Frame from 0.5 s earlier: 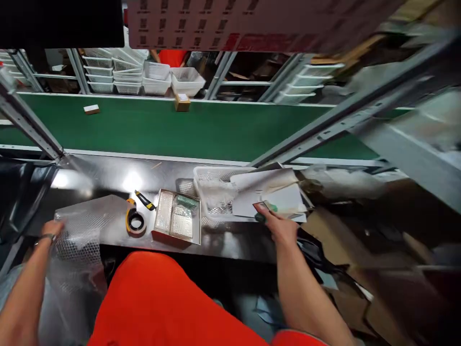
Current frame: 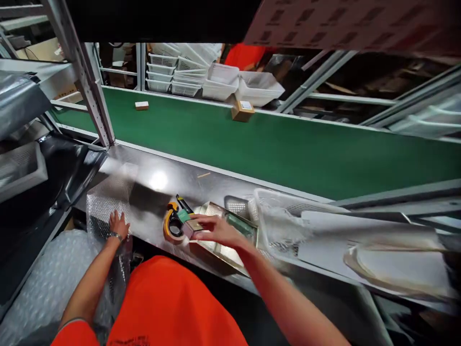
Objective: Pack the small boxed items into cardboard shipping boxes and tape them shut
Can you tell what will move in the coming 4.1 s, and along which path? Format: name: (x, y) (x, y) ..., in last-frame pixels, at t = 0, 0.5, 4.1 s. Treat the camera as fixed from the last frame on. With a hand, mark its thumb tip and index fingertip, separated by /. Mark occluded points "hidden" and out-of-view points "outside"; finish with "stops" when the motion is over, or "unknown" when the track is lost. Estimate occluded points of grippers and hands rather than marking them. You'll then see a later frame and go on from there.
small green box: (189, 223) (132, 213) (142, 205)
bubble wrap sheet: (108, 221) (130, 222) (124, 230)
left hand: (125, 221)/(120, 215) (126, 245)/(129, 233) (137, 214)/(137, 212)
right hand: (188, 234)/(184, 227) (134, 219)/(137, 214) (143, 211)/(146, 203)

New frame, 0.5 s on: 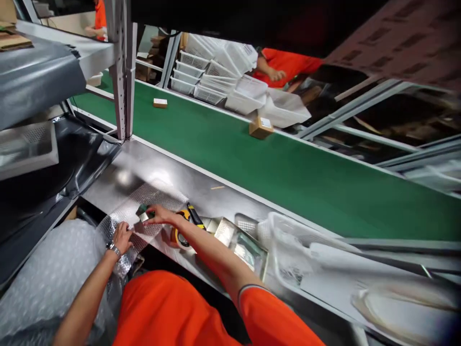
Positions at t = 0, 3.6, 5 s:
small green box: (143, 213) (152, 206) (147, 209)
bubble wrap sheet: (137, 221) (130, 228) (140, 223)
left hand: (130, 243)/(134, 232) (145, 214)/(145, 212) (140, 230)/(141, 221)
right hand: (145, 220)/(148, 215) (152, 212)/(156, 204) (150, 210)/(152, 197)

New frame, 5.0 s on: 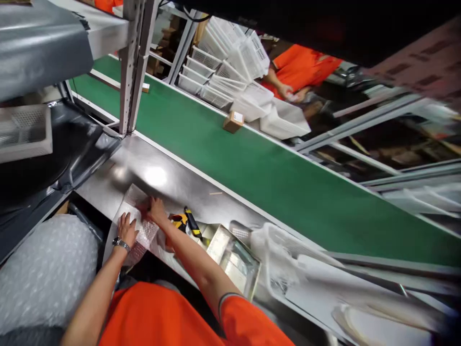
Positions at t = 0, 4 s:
small green box: (144, 209) (154, 203)
bubble wrap sheet: (135, 223) (155, 204)
left hand: (135, 231)/(137, 221) (154, 209)/(153, 206)
right hand: (146, 210)/(150, 197) (157, 225)/(156, 223)

